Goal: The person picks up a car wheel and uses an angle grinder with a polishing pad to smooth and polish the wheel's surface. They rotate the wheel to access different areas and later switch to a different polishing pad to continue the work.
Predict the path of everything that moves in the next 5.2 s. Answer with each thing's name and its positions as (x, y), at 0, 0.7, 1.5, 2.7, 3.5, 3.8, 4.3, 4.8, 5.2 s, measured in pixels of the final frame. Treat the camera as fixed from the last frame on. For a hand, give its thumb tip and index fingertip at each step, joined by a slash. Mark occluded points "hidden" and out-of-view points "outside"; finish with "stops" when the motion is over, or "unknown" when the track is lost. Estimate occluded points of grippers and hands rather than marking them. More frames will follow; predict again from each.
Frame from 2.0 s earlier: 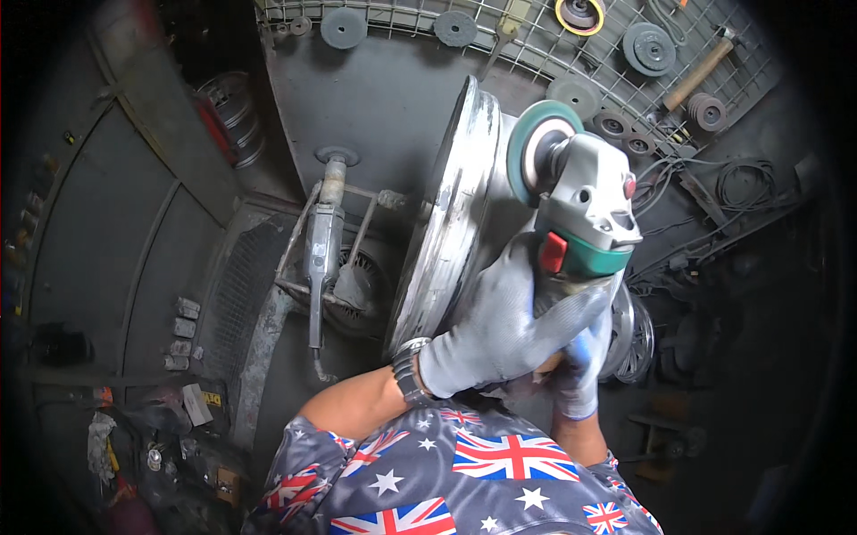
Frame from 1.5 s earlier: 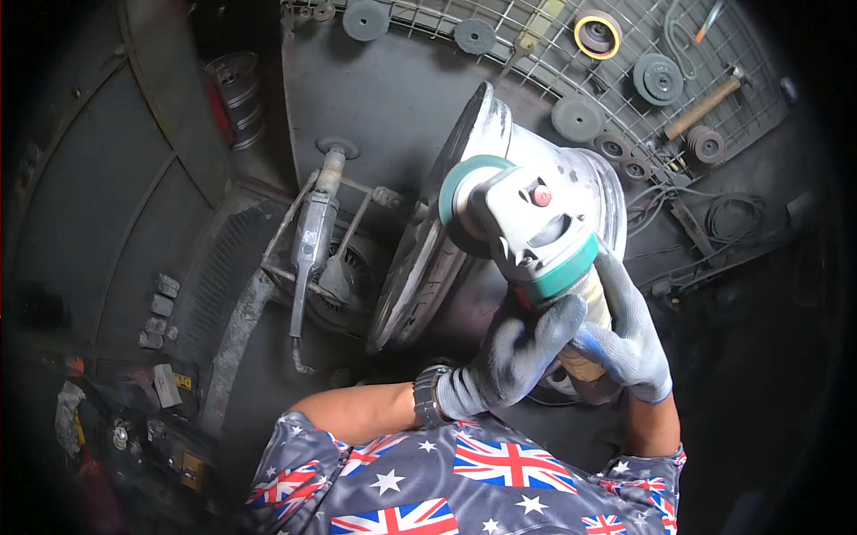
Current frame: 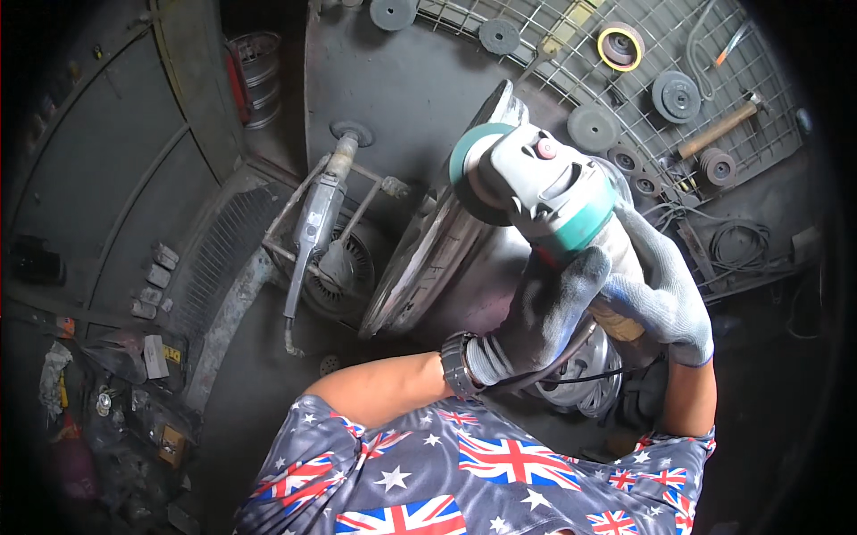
angle grinder with green polishing pad: (562, 207) (562, 200) (562, 185) (571, 197) (614, 179) (567, 171) (560, 160) (558, 165) (555, 167)
left hand: (599, 268)/(594, 223) (596, 260)/(592, 220) (579, 253)/(590, 219) (591, 267)/(587, 227) (645, 255)/(635, 202) (598, 240)/(597, 203) (584, 226)/(587, 188) (585, 235)/(580, 194) (586, 240)/(579, 196)
right hand: (607, 282)/(599, 200) (604, 277)/(598, 190) (597, 275)/(597, 190) (600, 274)/(598, 193) (649, 254)/(629, 177) (614, 248)/(597, 167) (600, 235)/(590, 152) (594, 252)/(586, 163) (594, 250)/(587, 163)

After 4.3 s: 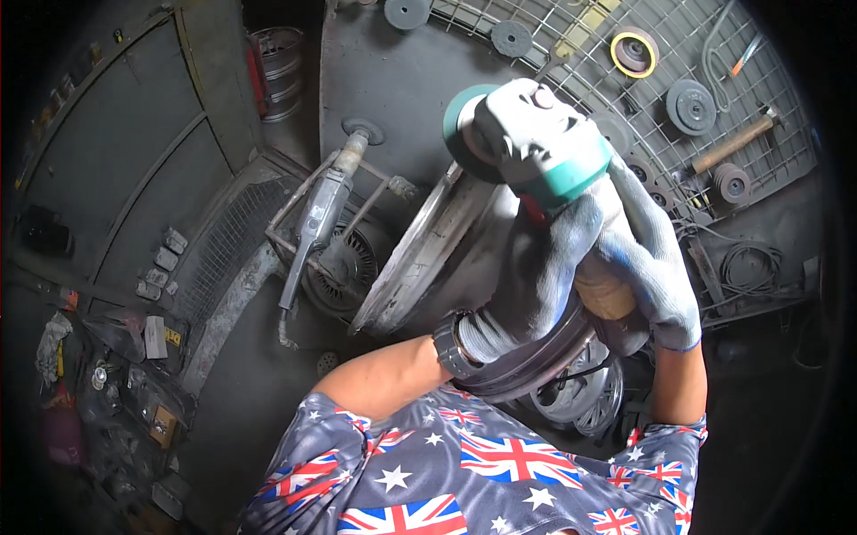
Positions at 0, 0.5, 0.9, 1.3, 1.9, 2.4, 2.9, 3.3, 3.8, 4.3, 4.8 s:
angle grinder with green polishing pad: (558, 158) (556, 163) (553, 165) (557, 166) (556, 172) (556, 172) (554, 177) (558, 175) (561, 168) (560, 181) (564, 170)
left hand: (581, 229)/(588, 189) (582, 239)/(579, 196) (583, 244)/(578, 198) (579, 251)/(577, 203) (579, 247)/(575, 201) (576, 256)/(574, 210) (573, 257)/(577, 211) (577, 254)/(577, 207) (579, 251)/(588, 219) (585, 251)/(586, 205) (585, 247)/(596, 210)
right hand: (598, 240)/(594, 153) (590, 258)/(588, 163) (589, 255)/(590, 164) (584, 264)/(590, 172) (580, 269)/(589, 171) (575, 271)/(588, 174) (578, 274)/(590, 174) (577, 269)/(590, 172) (583, 261)/(590, 175) (588, 263)/(590, 176) (593, 258)/(591, 179)

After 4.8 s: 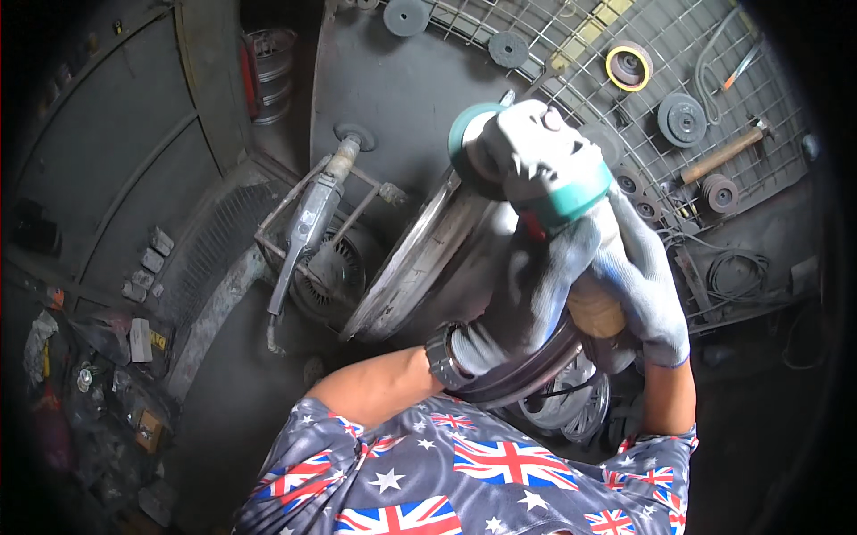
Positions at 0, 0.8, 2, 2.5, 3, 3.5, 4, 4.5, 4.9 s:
angle grinder with green polishing pad: (560, 179) (554, 196) (554, 213) (558, 199) (556, 189) (551, 218) (560, 198) (561, 205) (562, 209)
left hand: (580, 255)/(591, 218) (576, 268)/(583, 229) (578, 281)/(576, 226) (581, 268)/(585, 227) (572, 271)/(580, 234) (578, 285)/(577, 236) (576, 274)/(580, 241) (588, 267)/(590, 233) (585, 267)/(592, 239)
right hand: (588, 266)/(585, 188) (580, 279)/(587, 195) (580, 295)/(585, 206) (583, 284)/(586, 194) (585, 269)/(586, 189) (582, 298)/(587, 210) (588, 284)/(588, 193) (591, 288)/(590, 197) (594, 280)/(591, 195)

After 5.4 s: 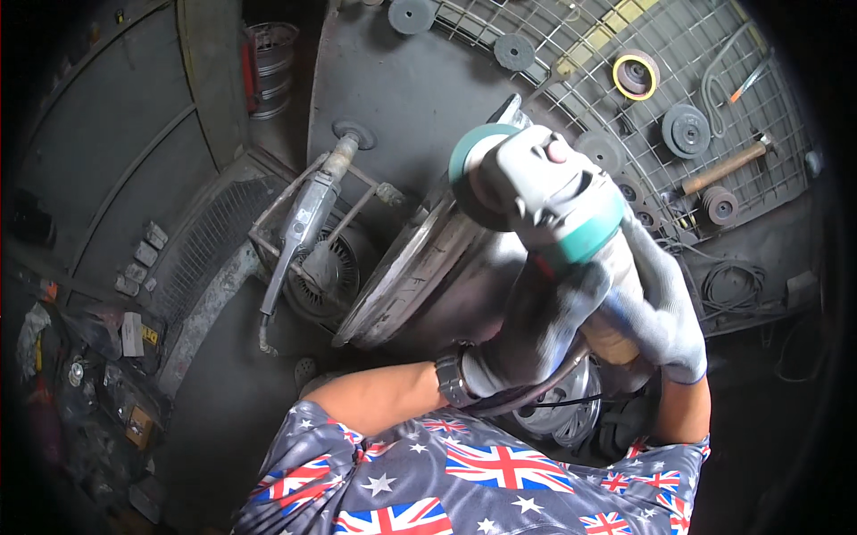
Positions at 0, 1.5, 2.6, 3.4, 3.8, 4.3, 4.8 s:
angle grinder with green polishing pad: (570, 214) (579, 208) (585, 199) (594, 180) (662, 258) (573, 210) (572, 222)
left hand: (600, 287)/(597, 239) (608, 277)/(606, 237) (616, 270)/(611, 230) (620, 232)/(621, 207) (683, 333)/(679, 265) (591, 273)/(606, 238) (608, 273)/(618, 246)
right hand: (603, 296)/(600, 208) (614, 284)/(608, 204) (618, 277)/(609, 197) (635, 255)/(615, 181) (667, 342)/(661, 249) (599, 296)/(606, 199) (599, 304)/(609, 199)

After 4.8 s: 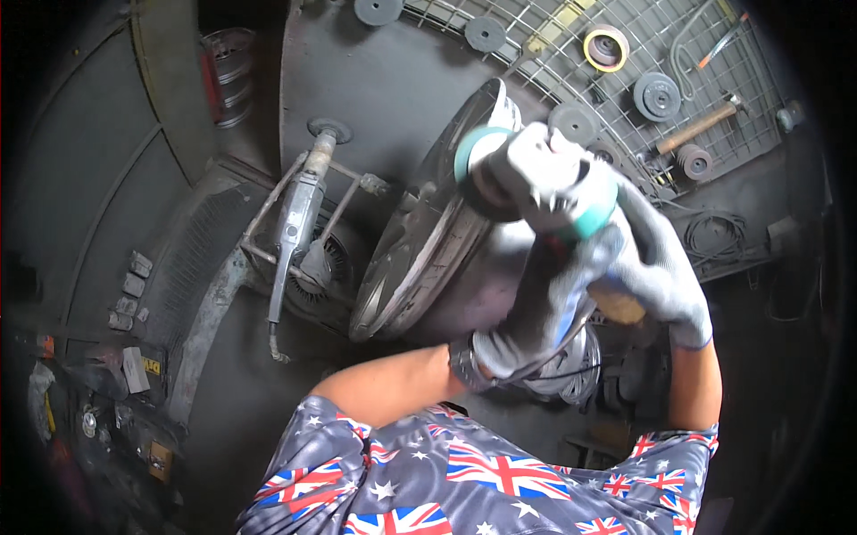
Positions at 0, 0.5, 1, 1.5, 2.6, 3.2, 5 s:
angle grinder with green polishing pad: (569, 198) (574, 177) (579, 172) (568, 165) (573, 168) (568, 176) (569, 168)
left hand: (607, 240)/(611, 215) (612, 229)/(613, 210) (612, 219)/(613, 196) (607, 206)/(609, 189) (603, 220)/(607, 198) (600, 227)/(606, 209) (600, 214)/(605, 201)
right hand: (603, 268)/(597, 173) (607, 252)/(600, 159) (613, 248)/(597, 149) (612, 230)/(591, 139) (612, 247)/(593, 145) (606, 259)/(589, 153) (608, 238)/(589, 144)

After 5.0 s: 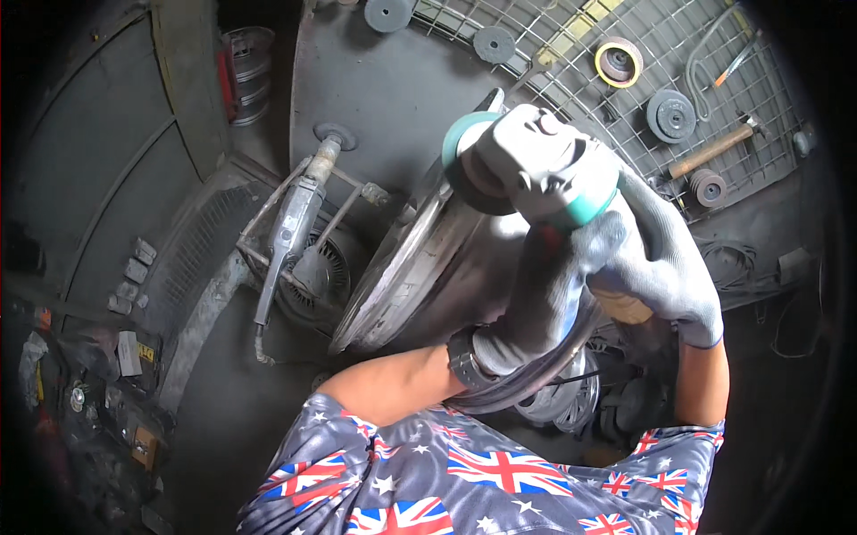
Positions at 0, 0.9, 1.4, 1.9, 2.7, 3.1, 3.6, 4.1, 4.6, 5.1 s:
angle grinder with green polishing pad: (565, 185) (561, 198) (565, 209) (565, 203) (557, 223) (565, 206) (567, 202) (568, 185) (561, 209) (567, 183)
left hand: (597, 239)/(605, 223) (598, 248)/(602, 222) (596, 269)/(600, 232) (590, 269)/(598, 234) (588, 275)/(593, 246) (597, 261)/(601, 233) (602, 249)/(602, 221) (605, 238)/(604, 218) (600, 250)/(604, 226) (590, 239)/(598, 221)
right hand: (603, 267)/(590, 159) (602, 286)/(585, 164) (594, 305)/(585, 173) (593, 290)/(593, 168) (593, 295)/(586, 174) (597, 287)/(591, 169) (602, 282)/(594, 170) (603, 270)/(589, 162) (600, 285)/(588, 168) (600, 270)/(586, 163)

